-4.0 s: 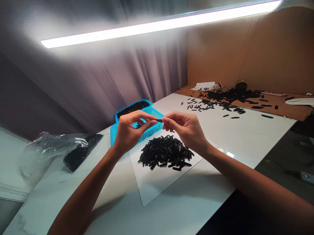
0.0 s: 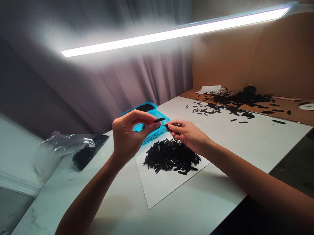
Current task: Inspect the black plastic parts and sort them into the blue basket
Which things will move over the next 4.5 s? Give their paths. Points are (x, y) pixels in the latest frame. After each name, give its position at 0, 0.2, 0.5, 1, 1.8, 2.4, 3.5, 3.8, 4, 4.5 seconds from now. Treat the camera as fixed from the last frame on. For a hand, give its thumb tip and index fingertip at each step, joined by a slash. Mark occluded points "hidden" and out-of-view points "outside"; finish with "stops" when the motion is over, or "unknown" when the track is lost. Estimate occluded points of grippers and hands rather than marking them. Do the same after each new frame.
small black plastic part: (159, 120) (158, 119) (157, 120) (162, 126) (163, 128) (163, 129) hidden hidden hidden hidden
small black plastic part: hidden hidden hidden hidden hidden hidden (164, 128) (164, 129) (164, 126) (158, 115)
left hand: (162, 125)/(156, 120) (159, 124)/(153, 121) (157, 125)/(151, 122) (160, 132)/(156, 130) (163, 135)/(158, 131) (165, 136)/(159, 132) (158, 131)/(158, 122) (163, 129)/(165, 129) (163, 128)/(164, 126) (157, 119)/(153, 114)
right hand: (166, 125)/(166, 127) (165, 127)/(165, 129) (164, 127)/(165, 130) (164, 128)/(163, 128) (164, 130)/(164, 129) (163, 129)/(163, 129) (164, 128)/(164, 129) (164, 128)/(163, 129) (164, 128)/(164, 128) (161, 134)/(161, 135)

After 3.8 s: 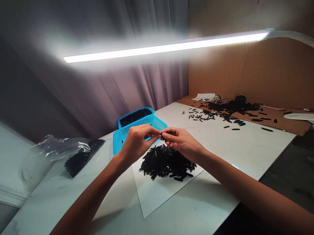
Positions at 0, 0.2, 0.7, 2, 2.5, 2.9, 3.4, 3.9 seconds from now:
small black plastic part: (161, 134) (161, 132) (155, 122) (150, 123) (149, 121) hidden hidden hidden
left hand: (160, 135)/(162, 135) (160, 134)/(161, 132) (154, 126)/(150, 121) (147, 123)/(144, 122) (147, 126)/(145, 123) (135, 115)/(128, 100) (150, 127)/(150, 126) (149, 127)/(146, 126)
right hand: (161, 134)/(160, 135) (161, 134)/(161, 134) (158, 140)/(158, 141) (153, 124)/(151, 121) (156, 121)/(154, 123) (157, 119)/(159, 117) (155, 128)/(153, 124) (156, 127)/(157, 124)

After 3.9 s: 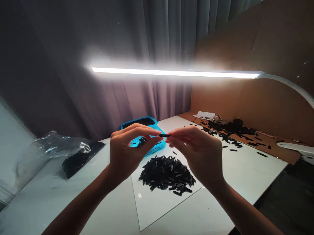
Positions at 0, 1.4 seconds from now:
left hand: (162, 138)/(161, 136) (154, 134)/(154, 133)
right hand: (168, 138)/(171, 136) (170, 158)/(167, 151)

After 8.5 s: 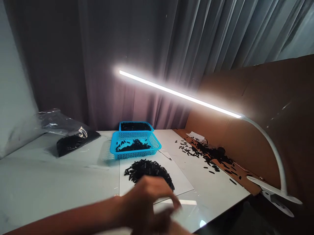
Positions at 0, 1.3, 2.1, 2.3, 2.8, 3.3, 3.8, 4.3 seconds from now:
left hand: (174, 208)/(176, 211) (150, 154)/(149, 156) (150, 152)/(150, 154) (151, 155)/(150, 154) (145, 146)/(145, 146) (150, 153)/(149, 153) stops
right hand: outside/(133, 222) (152, 157)/(152, 155) (155, 153)/(153, 156) (155, 154)/(153, 155) (155, 153)/(155, 148) (153, 155)/(154, 148) (153, 155)/(153, 155) (164, 146)/(163, 146)

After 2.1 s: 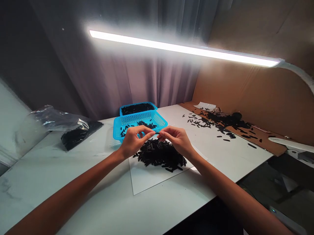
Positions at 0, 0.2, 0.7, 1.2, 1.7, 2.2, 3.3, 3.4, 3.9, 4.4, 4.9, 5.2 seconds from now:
small black plastic part: hidden hidden hidden hidden hidden hidden (157, 142) (157, 140) (158, 136) stops
left hand: (155, 133)/(155, 135) (156, 135)/(156, 134) (149, 127)/(148, 127) (155, 134)/(154, 134) (156, 135)/(155, 133) (155, 133)/(154, 132) (157, 148)/(155, 147) (157, 144)/(157, 142) (157, 136)/(157, 135) stops
right hand: (160, 132)/(159, 136) (160, 133)/(159, 135) (160, 133)/(160, 127) (159, 135)/(158, 127) (159, 135)/(158, 135) (171, 123)/(169, 123) (159, 142)/(160, 145) (159, 140)/(160, 142) (159, 137)/(159, 137) (160, 136)/(160, 135) stops

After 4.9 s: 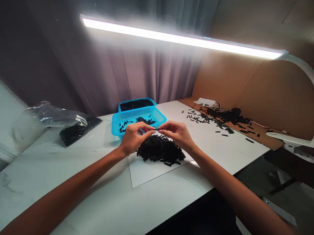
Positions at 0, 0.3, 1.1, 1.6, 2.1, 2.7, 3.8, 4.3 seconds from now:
left hand: (156, 131)/(155, 131) (156, 131)/(155, 132) (155, 130)/(155, 130) (156, 132)/(156, 129) (156, 131)/(155, 130) (147, 121)/(146, 123) (157, 131)/(158, 130) (156, 131)/(156, 129)

